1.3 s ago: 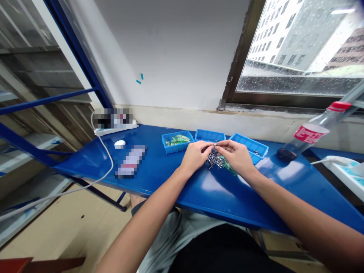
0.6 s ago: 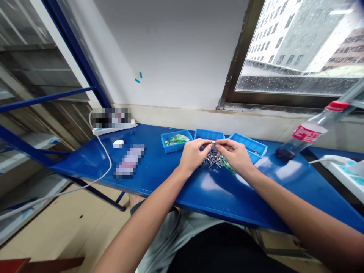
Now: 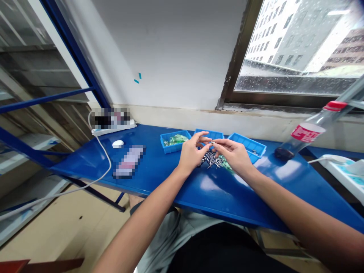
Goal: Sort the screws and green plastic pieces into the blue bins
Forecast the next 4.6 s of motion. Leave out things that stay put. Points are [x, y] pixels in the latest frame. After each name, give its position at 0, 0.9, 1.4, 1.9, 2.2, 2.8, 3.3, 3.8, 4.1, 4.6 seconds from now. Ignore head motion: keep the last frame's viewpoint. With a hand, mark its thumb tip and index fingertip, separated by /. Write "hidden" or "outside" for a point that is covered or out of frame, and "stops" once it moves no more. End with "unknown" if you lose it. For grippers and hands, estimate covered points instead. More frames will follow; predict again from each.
small silver screw: [212, 143] [212, 144] [210, 142] [213, 145] [218, 140] [223, 140] hidden hidden hidden hidden
left hand: [211, 145]/[210, 134] [210, 147]/[212, 138] [209, 145]/[213, 139] [212, 148]/[216, 144] [211, 149]/[213, 144] [205, 156]/[208, 155] [207, 149]/[213, 140] [208, 148]/[213, 139] [208, 147]/[211, 137] [210, 147]/[215, 139]
right hand: [215, 145]/[213, 143] [214, 146]/[212, 144] [214, 147]/[216, 134] [214, 147]/[215, 143] [221, 142]/[219, 141] [223, 143]/[223, 142] [211, 150]/[211, 149] [211, 149]/[212, 148] stops

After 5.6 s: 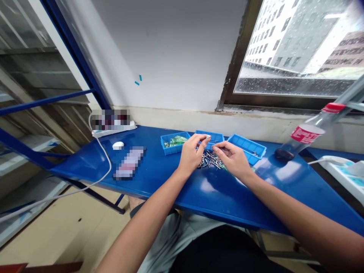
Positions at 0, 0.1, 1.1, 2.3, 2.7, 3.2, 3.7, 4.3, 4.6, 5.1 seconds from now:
small silver screw: [212, 146] [212, 146] [214, 146] [213, 144] [214, 146] [222, 141] [227, 138] hidden hidden hidden
left hand: [208, 140]/[211, 139] [209, 140]/[211, 140] [213, 149]/[214, 148] [210, 147]/[213, 141] [212, 146]/[214, 146] [212, 152]/[214, 150] [209, 159]/[210, 156] [204, 157]/[208, 157] [204, 157]/[208, 156] [210, 152]/[212, 149]
right hand: [214, 149]/[213, 150] [214, 149]/[213, 150] [216, 146]/[214, 149] [214, 147]/[213, 147] [214, 149]/[215, 147] [222, 143]/[223, 142] [229, 143]/[227, 140] [212, 157]/[207, 157] [213, 158]/[209, 160] [217, 152]/[213, 144]

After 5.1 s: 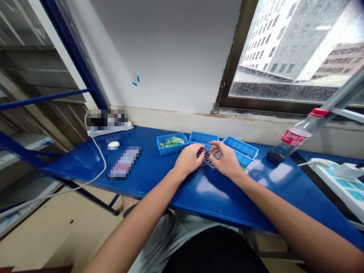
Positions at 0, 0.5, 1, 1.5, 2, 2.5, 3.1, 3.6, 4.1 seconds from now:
long silver screw: [207, 152] [205, 149] [206, 149] [207, 147] [208, 146] stops
left hand: [204, 153]/[206, 151] [206, 151]/[212, 147] [207, 154]/[205, 140] [205, 147]/[205, 135] [208, 149]/[209, 148] [210, 149]/[208, 149] [210, 150]/[213, 149] [206, 156]/[208, 153] [208, 162]/[210, 160]
right hand: [211, 154]/[208, 146] [209, 152]/[208, 150] [207, 151]/[207, 149] [209, 149]/[208, 152] [207, 152]/[206, 152] [208, 151]/[205, 151] [208, 152]/[209, 150] [212, 144]/[211, 148] [213, 144]/[212, 151]

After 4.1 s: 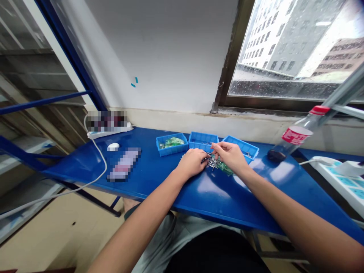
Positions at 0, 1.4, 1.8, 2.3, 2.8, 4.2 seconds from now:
left hand: [208, 162]/[210, 160] [203, 151]/[206, 151] [206, 149]/[208, 144] [206, 151]/[210, 145] [208, 155]/[210, 137] [208, 148]/[206, 139]
right hand: [212, 144]/[212, 151] [210, 149]/[209, 148] [211, 154]/[207, 146] [208, 153]/[206, 150] stops

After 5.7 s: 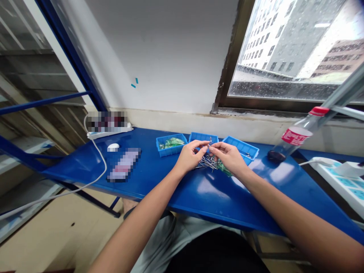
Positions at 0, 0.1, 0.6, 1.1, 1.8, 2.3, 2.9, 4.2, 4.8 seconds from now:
left hand: [207, 148]/[211, 143] [205, 149]/[209, 146] [212, 166]/[212, 162] [209, 162]/[209, 164] [206, 153]/[209, 146] [206, 154]/[209, 145] [210, 151]/[208, 140] [208, 155]/[209, 142] [209, 150]/[207, 141]
right hand: [210, 148]/[210, 150] [211, 146]/[211, 148] [215, 143]/[214, 149] [213, 144]/[214, 151] [210, 151]/[209, 149] [211, 156]/[210, 156] [213, 154]/[211, 147] [210, 151]/[211, 153] [208, 153]/[205, 153]

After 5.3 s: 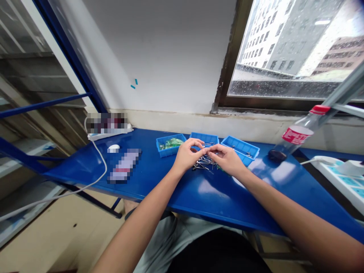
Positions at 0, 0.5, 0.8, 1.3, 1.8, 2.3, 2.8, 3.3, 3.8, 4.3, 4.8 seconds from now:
left hand: [208, 149]/[204, 151] [210, 150]/[213, 148] [210, 150]/[213, 146] [211, 167]/[212, 157] [197, 155]/[203, 152] [196, 153]/[201, 151] [194, 154]/[198, 152] [196, 155]/[199, 155] [203, 148]/[204, 142] [206, 152]/[209, 149] [206, 152]/[209, 146]
right hand: [207, 153]/[206, 153] [208, 152]/[208, 152] [210, 150]/[210, 151] [217, 141]/[217, 150] [214, 144]/[213, 152] [213, 145]/[213, 152] [212, 145]/[212, 153] [212, 146]/[212, 153] [209, 150]/[210, 149] stops

